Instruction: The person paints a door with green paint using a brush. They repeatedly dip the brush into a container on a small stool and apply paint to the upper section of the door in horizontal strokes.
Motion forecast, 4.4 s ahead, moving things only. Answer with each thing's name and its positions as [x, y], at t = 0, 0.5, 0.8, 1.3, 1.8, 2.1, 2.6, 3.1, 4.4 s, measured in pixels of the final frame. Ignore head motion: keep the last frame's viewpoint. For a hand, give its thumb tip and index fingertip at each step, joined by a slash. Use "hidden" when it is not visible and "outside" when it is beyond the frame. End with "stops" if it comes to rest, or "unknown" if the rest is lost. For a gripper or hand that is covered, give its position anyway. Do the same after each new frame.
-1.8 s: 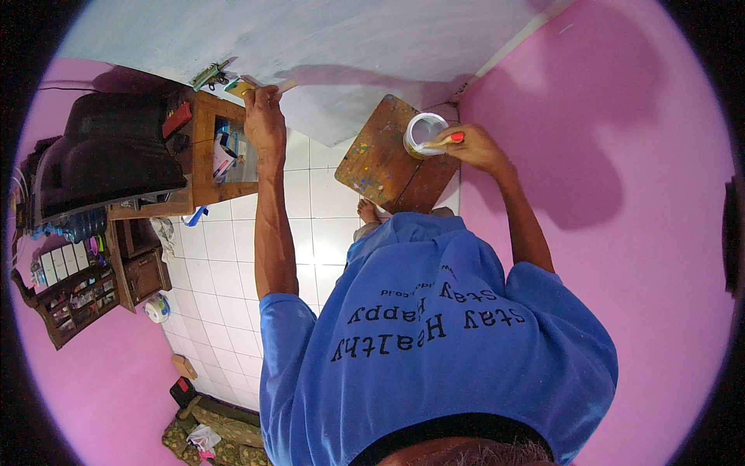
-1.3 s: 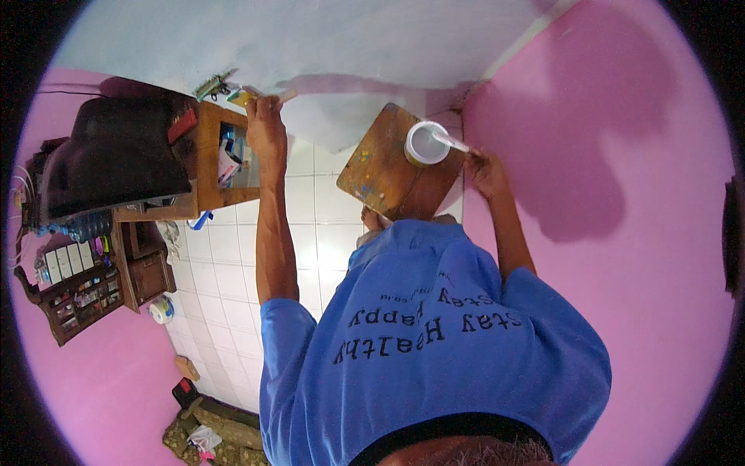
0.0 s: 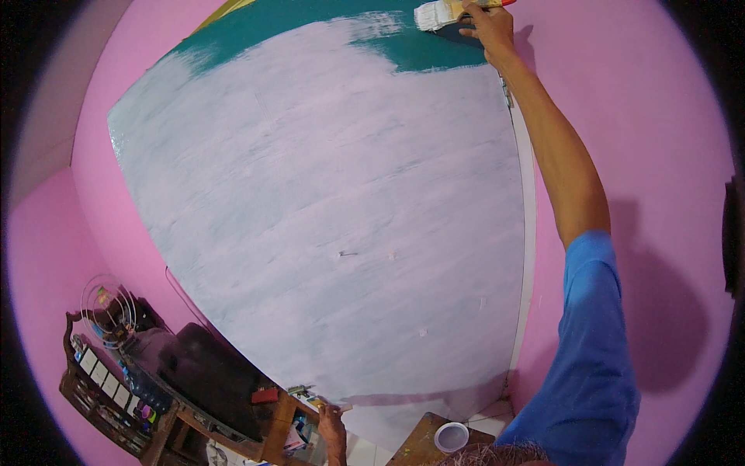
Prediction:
paintbrush with red-tipped wooden handle: [454, 9] [444, 15] [387, 14] [488, 16] [481, 15] [478, 13] [490, 23] [488, 36] [497, 48]
right hand: [466, 4]/[465, 6] outside/[465, 0] outside/[405, 6] outside/[500, 7] outside/[496, 4] outside/[486, 8] outside/[502, 19] [494, 19]/[502, 36] [500, 42]/[512, 44]

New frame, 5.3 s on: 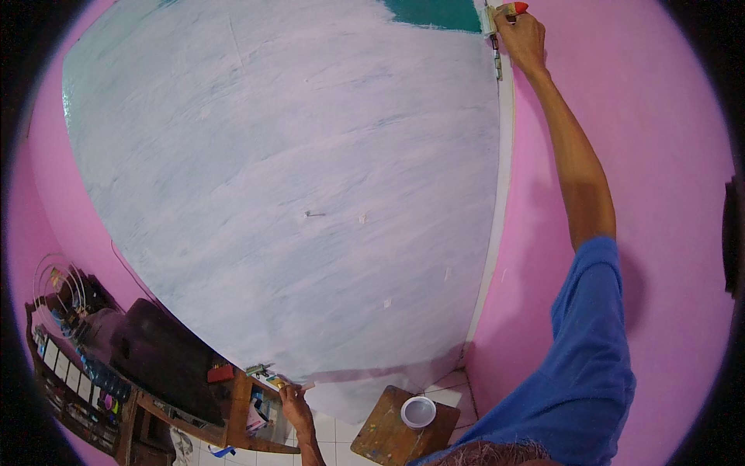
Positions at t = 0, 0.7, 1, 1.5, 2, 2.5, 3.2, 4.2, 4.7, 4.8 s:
paintbrush with red-tipped wooden handle: [496, 16] outside outside outside outside outside hidden outside hidden hidden
right hand: [496, 10]/[507, 21] outside outside outside outside outside outside outside outside outside

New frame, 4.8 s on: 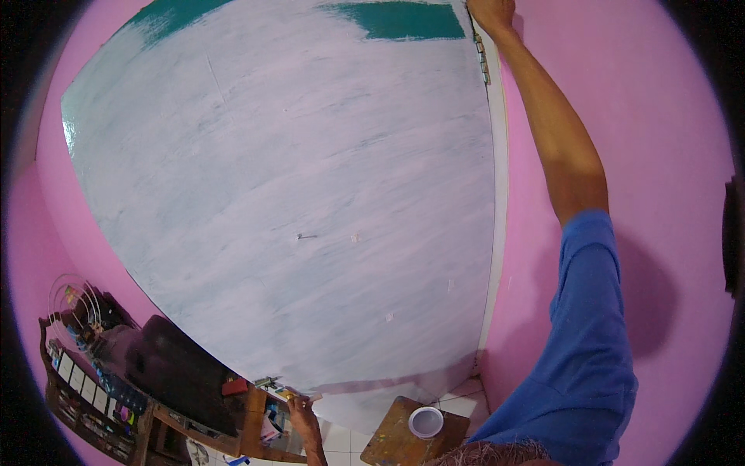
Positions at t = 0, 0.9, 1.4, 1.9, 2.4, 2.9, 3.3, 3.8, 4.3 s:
right hand: outside outside outside outside outside outside outside outside/[494, 14] [485, 0]/[489, 18]

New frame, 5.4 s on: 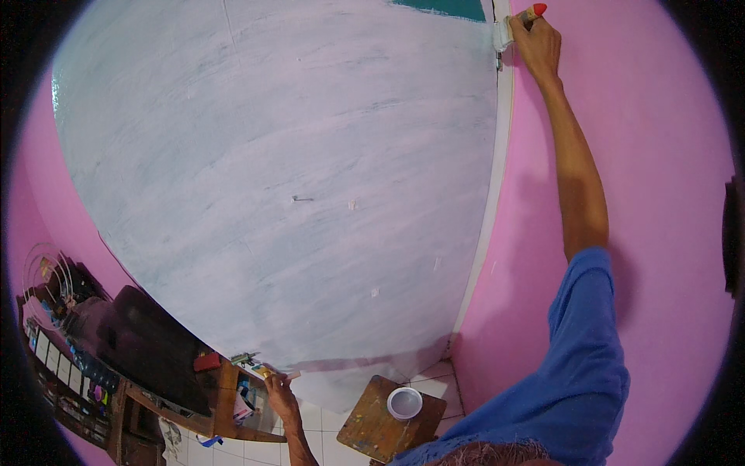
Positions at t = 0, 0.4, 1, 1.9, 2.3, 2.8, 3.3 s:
paintbrush with red-tipped wooden handle: [513, 27] [502, 9] [502, 17] [499, 4] outside outside outside
right hand: [509, 18]/[523, 26] [494, 2]/[497, 15] [511, 14]/[515, 19] outside/[508, 6] outside outside outside

